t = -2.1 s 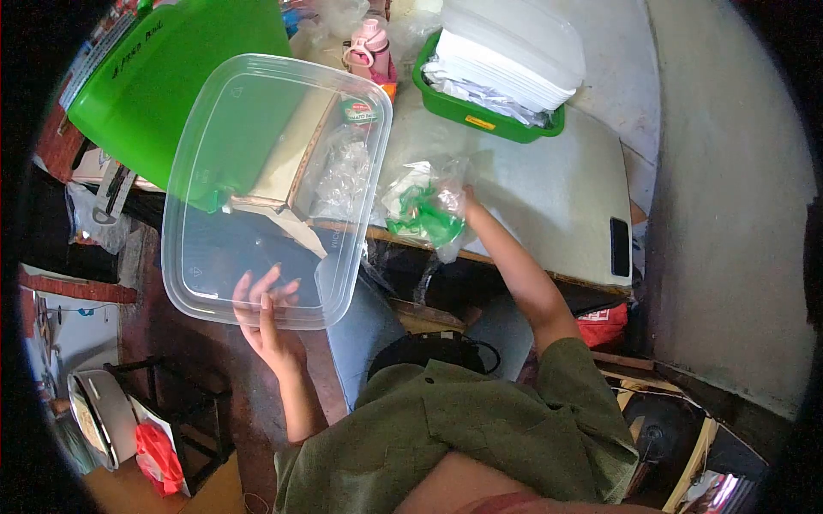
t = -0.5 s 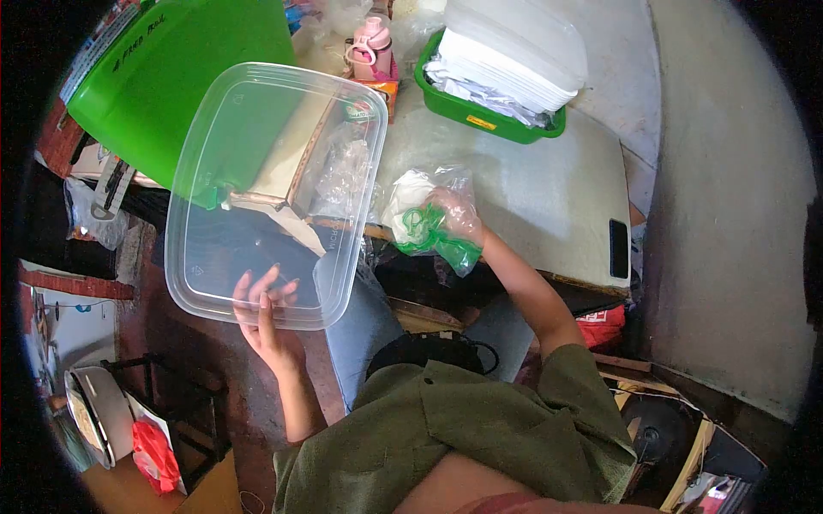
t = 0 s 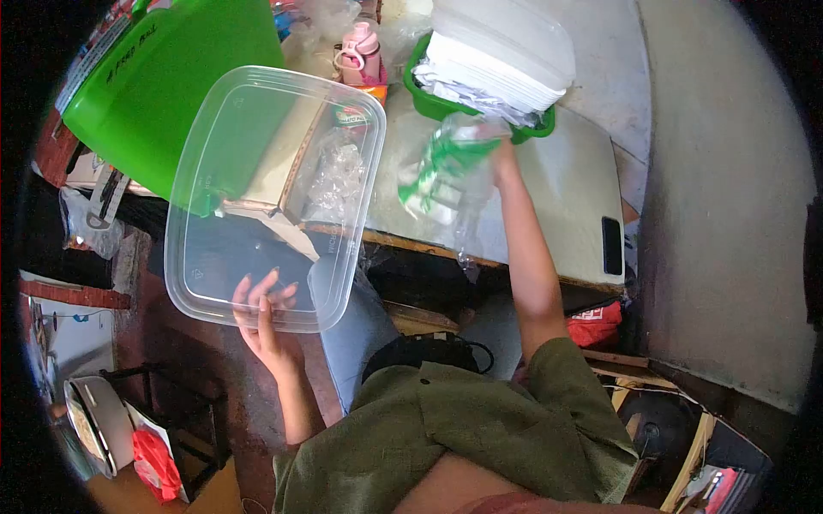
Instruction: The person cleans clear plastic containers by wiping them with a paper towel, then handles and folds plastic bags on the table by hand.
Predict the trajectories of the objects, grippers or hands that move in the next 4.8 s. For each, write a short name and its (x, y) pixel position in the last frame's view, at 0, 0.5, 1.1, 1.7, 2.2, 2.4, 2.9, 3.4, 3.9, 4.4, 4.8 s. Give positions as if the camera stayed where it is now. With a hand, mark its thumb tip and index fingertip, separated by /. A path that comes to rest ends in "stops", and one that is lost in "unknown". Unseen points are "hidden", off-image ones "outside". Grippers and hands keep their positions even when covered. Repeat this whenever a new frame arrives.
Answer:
clear plastic container lid: (274, 199) (293, 196) (318, 196) (378, 212) (488, 243) (492, 240) (477, 254) (465, 211) (499, 238) (499, 229) (502, 215)
white paper towel: (431, 193) (462, 206) (505, 225) (511, 154) (447, 180) (430, 205) (542, 195) (504, 261) (430, 210) (443, 235) (417, 253)
clear plastic bag with green print: (449, 173) (454, 195) stops
left hand: (262, 298)/(244, 276) (272, 291)/(257, 264) (287, 287)/(272, 261) (352, 303)/(291, 240) (428, 298)/(410, 225) (431, 287)/(409, 226) (429, 273)/(411, 208) (407, 251)/(388, 197) (400, 236)/(403, 198) (410, 234)/(391, 189) (410, 239)/(389, 192)
right hand: (477, 131)/(471, 126) (468, 212)/(468, 202) (492, 227)/(512, 219) (492, 194)/(507, 189) (436, 228)/(437, 190) (420, 275)/(415, 222) (531, 218)/(533, 193) (478, 298)/(499, 265) (416, 293)/(422, 237) (438, 314)/(434, 255) (421, 327)/(424, 275)

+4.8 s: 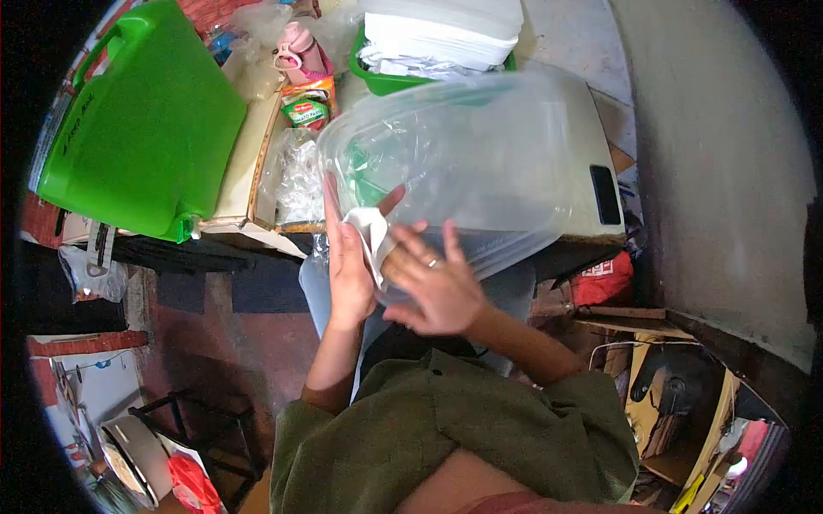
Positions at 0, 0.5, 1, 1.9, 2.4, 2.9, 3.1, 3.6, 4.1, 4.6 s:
clear plastic container lid: (447, 177) (411, 158) (402, 159) (363, 170) (440, 208) (380, 177) (401, 179) (453, 174) (484, 160) (471, 223)
white paper towel: (369, 235) (393, 235) (395, 280) (485, 117) (333, 174) (439, 225) (561, 181) (532, 200) (445, 168) (467, 89)
left hand: (341, 223)/(324, 180) (302, 240)/(287, 204) (313, 238)/(289, 201) (278, 250)/(261, 211) (336, 248)/(333, 210) (279, 243)/(263, 215) (288, 241)/(276, 212) (404, 236)/(347, 197) (406, 181)/(401, 114) (400, 182)/(428, 138)
right hand: (384, 311)/(383, 257) (407, 295)/(415, 243) (382, 332)/(396, 286) (464, 153)/(479, 118) (354, 244)/(338, 208) (468, 240)/(456, 233) (572, 181)/(568, 171) (567, 200)/(559, 176) (409, 241)/(446, 133) (453, 113)/(459, 62)

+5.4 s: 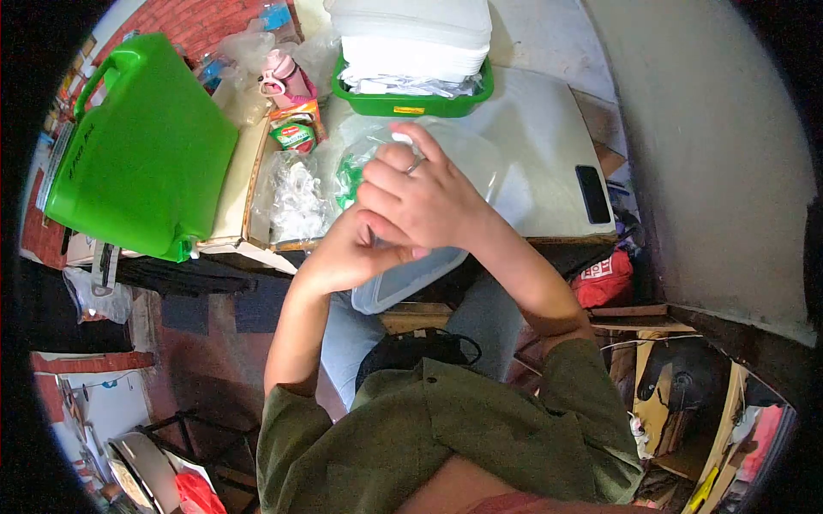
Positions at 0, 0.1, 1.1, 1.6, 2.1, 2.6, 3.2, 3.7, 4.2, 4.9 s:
clear plastic container lid: (431, 218) (434, 213) (423, 220) (407, 237) (411, 226) (368, 180) (366, 158) (368, 179) (372, 174) (377, 171)
white paper towel: (401, 139) (404, 128) (455, 125) (385, 199) (379, 165) (485, 162) (428, 246) (505, 187) (491, 160) (392, 291)
left hand: (405, 268)/(416, 196) (407, 259)/(415, 201) (382, 280)/(378, 242) (391, 251)/(390, 226) (384, 246)/(371, 207) (331, 231)/(298, 184) (300, 198)/(270, 168) (269, 223)/(254, 186) (276, 216)/(259, 181) (285, 210)/(267, 181)
right hand: (374, 207)/(380, 194) (369, 211)/(376, 194) (452, 132)/(460, 118) (387, 208)/(388, 191) (376, 204)/(376, 152) (461, 180)/(471, 168) (403, 285)/(409, 234) (509, 202)/(516, 186) (495, 179)/(490, 168) (411, 291)/(403, 284)

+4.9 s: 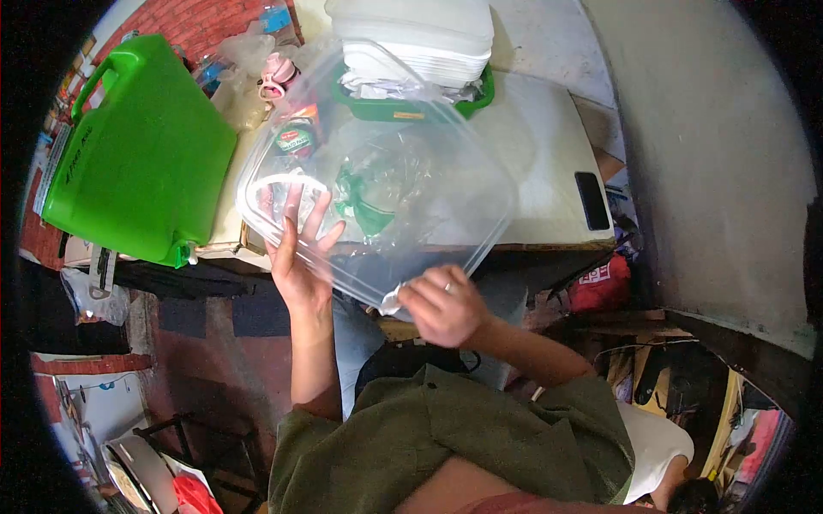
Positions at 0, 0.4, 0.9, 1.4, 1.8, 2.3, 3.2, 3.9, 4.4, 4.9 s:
clear plastic container lid: (378, 180) (375, 188) (423, 237) (419, 246) (433, 264) (422, 265) (357, 208) (432, 228) (460, 7) (411, 8)
white paper towel: (392, 301) (389, 289) (353, 205) (380, 175) (421, 178) (445, 184) (452, 282) (451, 179) (538, 273) (512, 272)
left hand: (285, 219)/(266, 189) (301, 213)/(283, 181) (329, 220)/(334, 178) (322, 214)/(334, 171) (340, 212)/(357, 178) (310, 208)/(334, 173) (228, 191)/(249, 156) (347, 221)/(352, 177) (524, 46)/(561, 31) (464, 25)/(487, 11)
right hand: (412, 301)/(404, 294) (410, 295)/(399, 286) (376, 211)/(372, 193) (411, 180)/(406, 164) (441, 199)/(434, 186) (470, 186)/(465, 177) (463, 284)/(466, 277) (468, 183)/(467, 172) (535, 276)/(538, 277) (521, 272)/(519, 266)

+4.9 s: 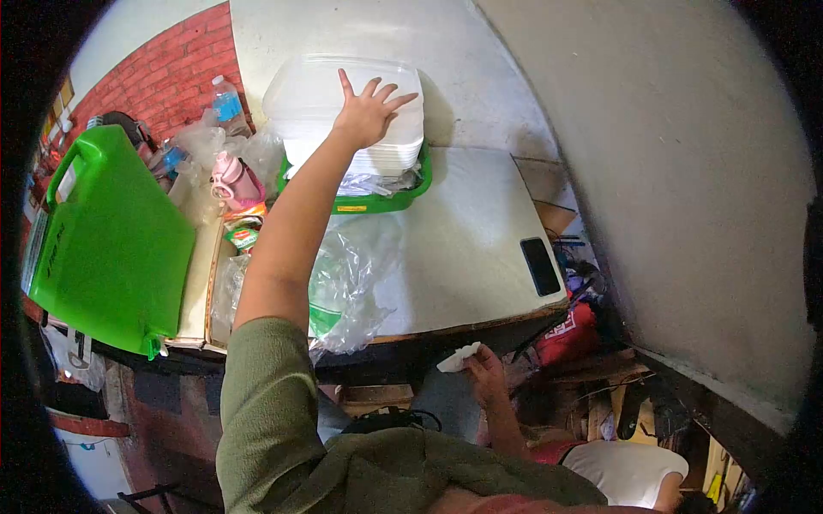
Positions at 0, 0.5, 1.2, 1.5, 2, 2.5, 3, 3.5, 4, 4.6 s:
clear plastic container lid: (345, 100) (348, 121) (348, 121) (348, 121) (348, 121) (348, 121) hidden hidden hidden hidden
white paper towel: (458, 357) (405, 322) (242, 298) (228, 306) hidden hidden hidden hidden hidden hidden
clear plastic bag with green print: (347, 285) (347, 285) (347, 285) (347, 285) (347, 285) (318, 281) (315, 310) (327, 314) (342, 304) (338, 310)
clear bag of used tissues: (231, 289) (231, 289) (245, 299) (239, 296) (254, 297) stops
left hand: (393, 116)/(414, 98) (341, 313)/(336, 293) (233, 313)/(223, 305) (217, 319)/(205, 304) (233, 334)/(230, 312) (298, 312)/(286, 295) (266, 340)/(258, 317) (288, 344)/(284, 328) (321, 331)/(297, 310) (317, 327)/(296, 311)
right hand: (466, 356)/(464, 350) (410, 322)/(411, 311) (255, 296)/(248, 289) (238, 309)/(225, 303) (332, 294)/(337, 285) (331, 280)/(321, 275) (346, 326)/(337, 315) (348, 324)/(354, 315) (351, 316)/(356, 309) (358, 295)/(366, 278)

